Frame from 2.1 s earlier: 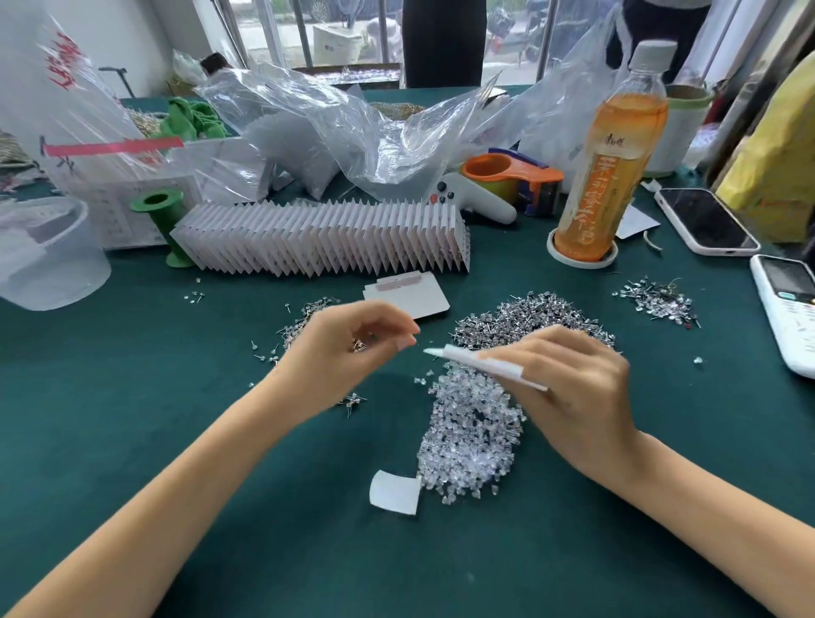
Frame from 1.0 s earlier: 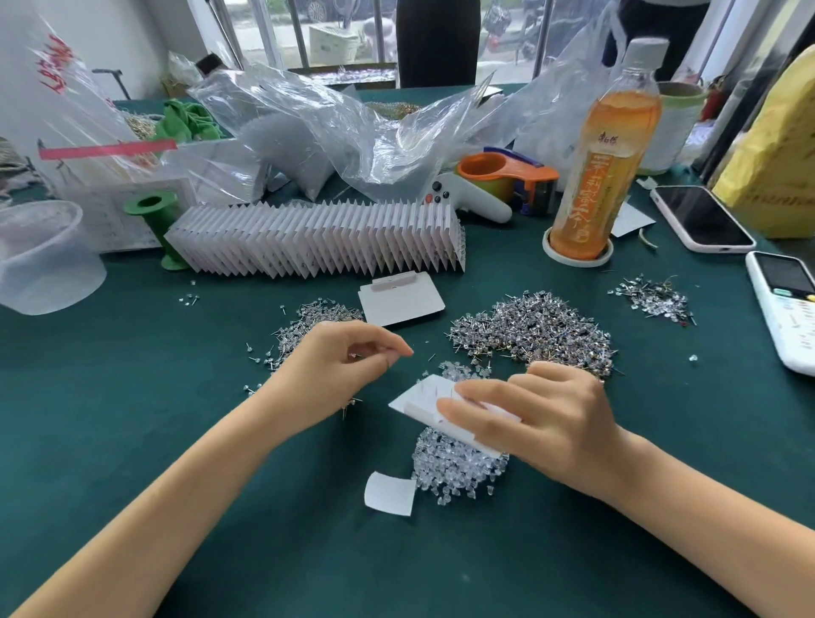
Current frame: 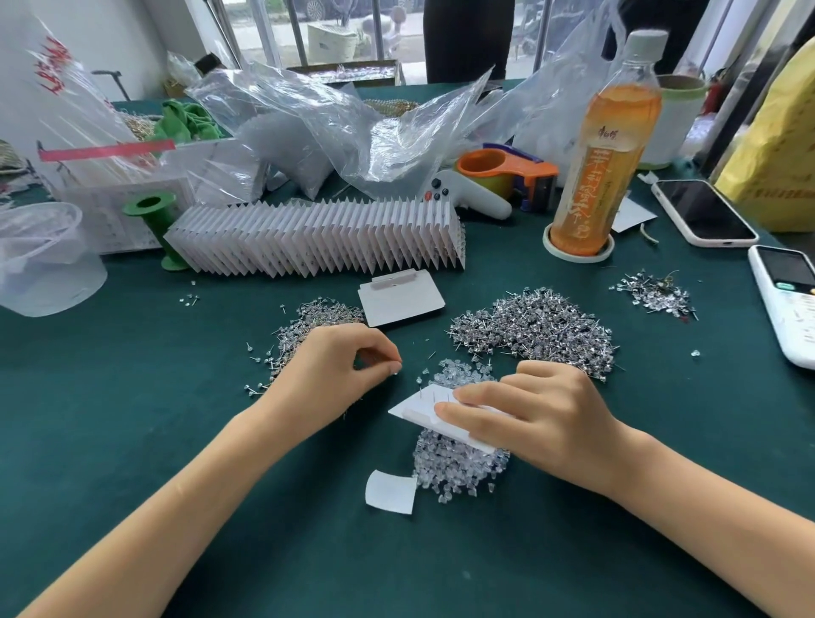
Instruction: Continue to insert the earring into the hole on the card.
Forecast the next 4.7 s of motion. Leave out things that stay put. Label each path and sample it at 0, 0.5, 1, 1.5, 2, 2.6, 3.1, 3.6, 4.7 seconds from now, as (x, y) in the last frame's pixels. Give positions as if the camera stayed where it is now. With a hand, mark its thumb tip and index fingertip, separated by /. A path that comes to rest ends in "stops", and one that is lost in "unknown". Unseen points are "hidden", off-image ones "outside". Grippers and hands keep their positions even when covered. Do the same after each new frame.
white earring display card: (448, 414) (446, 420) (447, 434) (446, 434) (445, 434) (432, 421) (436, 416) (443, 423) (448, 428)
left hand: (396, 368)/(399, 365) (416, 373)/(418, 366) (452, 409)/(457, 387) (454, 406)/(457, 386) (457, 410)/(464, 387) (449, 401)/(455, 387) (446, 395)/(454, 384) (448, 407)/(455, 392) (453, 406)/(456, 392)
right hand: (463, 399)/(445, 402) (459, 405)/(445, 412) (466, 400)/(444, 415) (461, 405)/(444, 414) (457, 409)/(443, 415) (442, 406)/(437, 405) (444, 413)/(440, 401) (462, 393)/(474, 411) (455, 397)/(470, 413)

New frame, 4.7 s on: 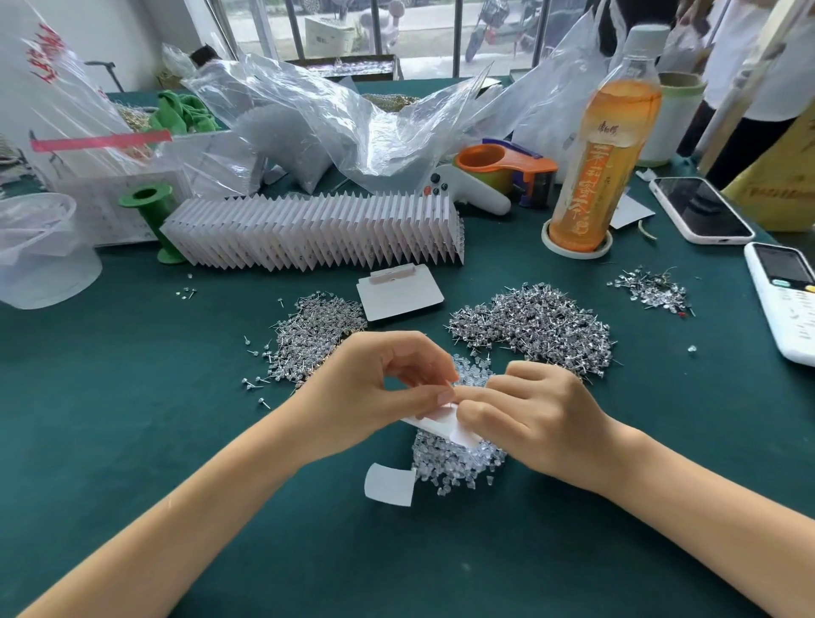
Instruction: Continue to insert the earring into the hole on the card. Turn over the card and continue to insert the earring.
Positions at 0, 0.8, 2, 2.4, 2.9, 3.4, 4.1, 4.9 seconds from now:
white earring display card: (448, 420) (453, 398) (320, 323) (326, 331) (327, 331) (329, 335) (335, 349) (337, 347)
small stud earring: hidden hidden hidden hidden hidden (355, 391) (357, 333) (346, 330)
left hand: (453, 399)/(456, 385) (461, 368)/(462, 348) (335, 358)/(311, 274) (342, 365)/(321, 284) (342, 365)/(323, 287) (342, 369)/(327, 292) (349, 382)/(338, 292) (348, 382)/(338, 294)
right hand: (455, 390)/(470, 406) (463, 370)/(464, 380) (345, 396)/(337, 384) (364, 386)/(356, 385) (355, 392)/(356, 379) (350, 387)/(350, 382) (356, 336)/(354, 334) (361, 339)/(359, 328)

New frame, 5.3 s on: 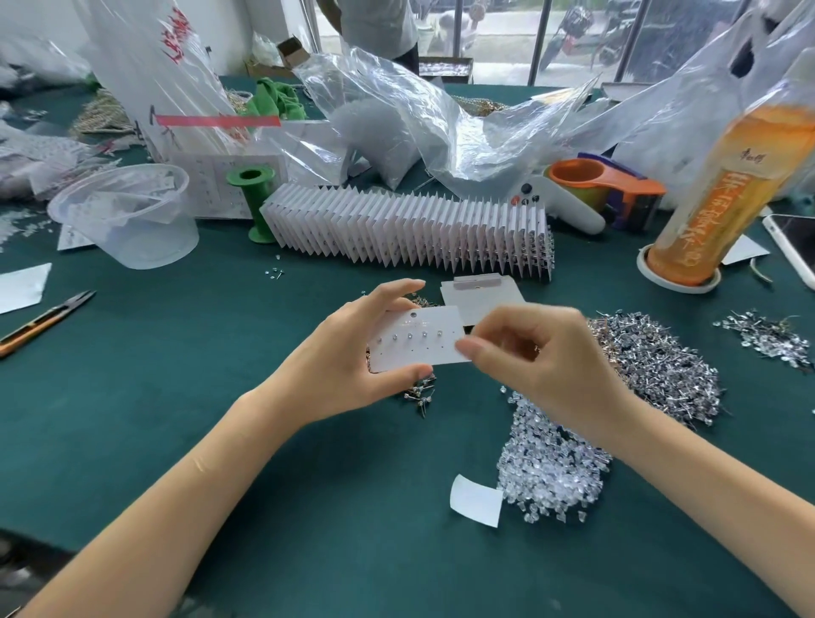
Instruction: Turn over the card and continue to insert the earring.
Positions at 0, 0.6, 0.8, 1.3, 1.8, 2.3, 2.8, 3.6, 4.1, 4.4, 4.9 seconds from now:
white earring display card: (418, 338) (410, 331) (411, 333) (425, 348) (428, 345) (432, 349) (469, 320) (583, 335) (562, 366) (522, 427) (515, 441)
small stud earring: (439, 333) (430, 326) (432, 328) (449, 344) (451, 341) (455, 347) hidden hidden hidden hidden hidden
small stud earring: hidden (426, 400) (433, 393) (465, 327) (467, 335) hidden hidden hidden hidden hidden hidden
left hand: (430, 373)/(422, 283) (421, 366)/(413, 278) (423, 369)/(416, 279) (434, 383)/(433, 287) (435, 381)/(433, 285) (439, 386)/(436, 286) (445, 370)/(419, 253) (510, 390)/(509, 389) (479, 367)/(496, 359) (532, 378)/(535, 374) (543, 420)/(552, 402)
right hand: (458, 346)/(470, 355) (424, 400)/(425, 398) (436, 393)/(434, 398) (465, 325)/(467, 335) (464, 335)/(468, 335) (459, 336)/(455, 345) (491, 330)/(487, 316) (613, 345)/(614, 341) (587, 380)/(592, 365) (567, 421)/(561, 424) (551, 426)/(536, 431)

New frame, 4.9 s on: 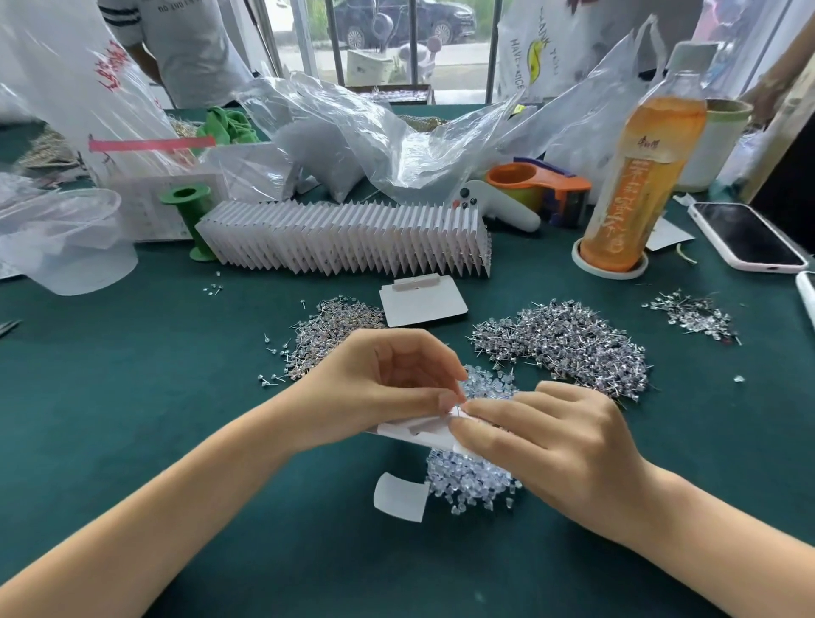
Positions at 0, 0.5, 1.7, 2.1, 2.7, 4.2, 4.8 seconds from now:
white earring display card: (436, 431) (436, 433) (439, 433) (431, 443) (419, 438) (415, 461) (403, 454)
left hand: (458, 404)/(466, 385) (454, 408)/(461, 388) (455, 419)/(464, 396) (452, 432)/(464, 410) (443, 381)/(453, 370) (462, 421)/(488, 390) (441, 420)/(481, 399)
right hand: (468, 411)/(458, 419) (470, 409)/(460, 420) (474, 422)/(455, 426) (473, 421)/(442, 428) (474, 418)/(464, 424) (465, 429)/(441, 437) (450, 435)/(434, 435)

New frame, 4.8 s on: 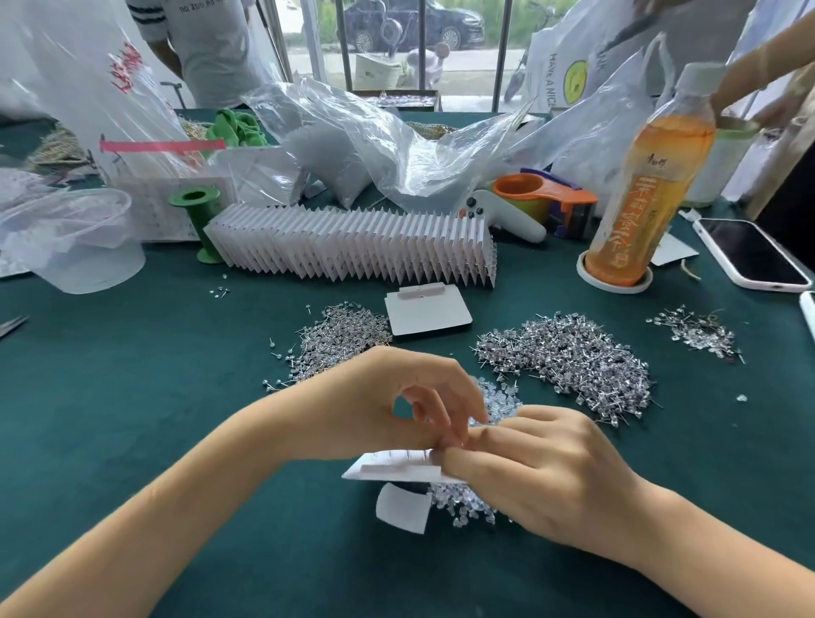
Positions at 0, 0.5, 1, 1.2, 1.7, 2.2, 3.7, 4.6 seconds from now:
white earring display card: (407, 465) (409, 469) (409, 479) (410, 478) (411, 480) (411, 468) (353, 341) (392, 362)
left hand: (445, 433)/(487, 413) (461, 435)/(480, 409) (459, 444)/(483, 427) (462, 444)/(480, 424) (459, 447)/(481, 431) (460, 428)/(480, 409) (363, 370)/(359, 285) (401, 398)/(398, 297)
right hand: (455, 447)/(439, 446) (463, 442)/(436, 446) (460, 452)/(435, 457) (464, 444)/(436, 457) (464, 447)/(438, 454) (462, 441)/(436, 445) (372, 394)/(373, 396) (380, 380)/(371, 379)

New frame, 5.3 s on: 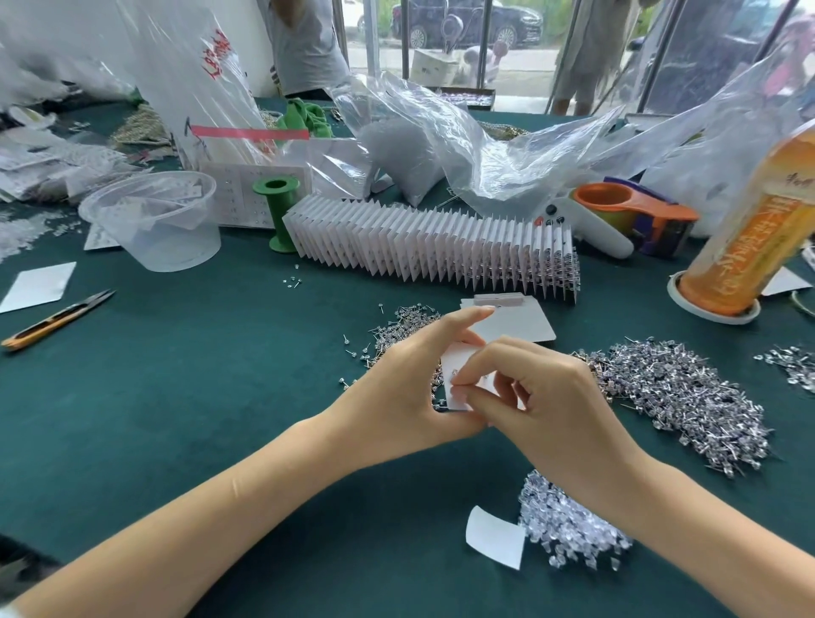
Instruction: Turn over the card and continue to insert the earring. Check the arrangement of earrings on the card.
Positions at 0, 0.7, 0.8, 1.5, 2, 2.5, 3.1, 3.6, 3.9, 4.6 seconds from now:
white earring display card: (484, 375) (448, 322) (449, 321) (483, 358) (489, 363) (489, 361) (488, 356) (509, 333) (570, 367) (635, 369)
small stud earring: (452, 387) hidden hidden hidden hidden hidden (450, 370) (469, 353) (530, 388) hidden
small stud earring: hidden (434, 424) (434, 423) (478, 335) (467, 358) (468, 360) (468, 368) (487, 349) hidden hidden
left hand: (484, 410)/(492, 311) (460, 354)/(439, 274) (458, 355)/(441, 276) (491, 394)/(477, 298) (498, 399)/(480, 298) (496, 395)/(481, 296) (497, 391)/(478, 287) (528, 373)/(481, 259) (575, 405)/(554, 280) (626, 417)/(623, 289)
right hand: (460, 393)/(462, 396) (424, 430)/(449, 425) (420, 423)/(443, 420) (476, 340)/(481, 342) (467, 358)/(465, 355) (469, 360)/(467, 361) (488, 349)/(495, 327) (511, 401)/(480, 405) (554, 390)/(540, 414) (591, 389)/(563, 377)

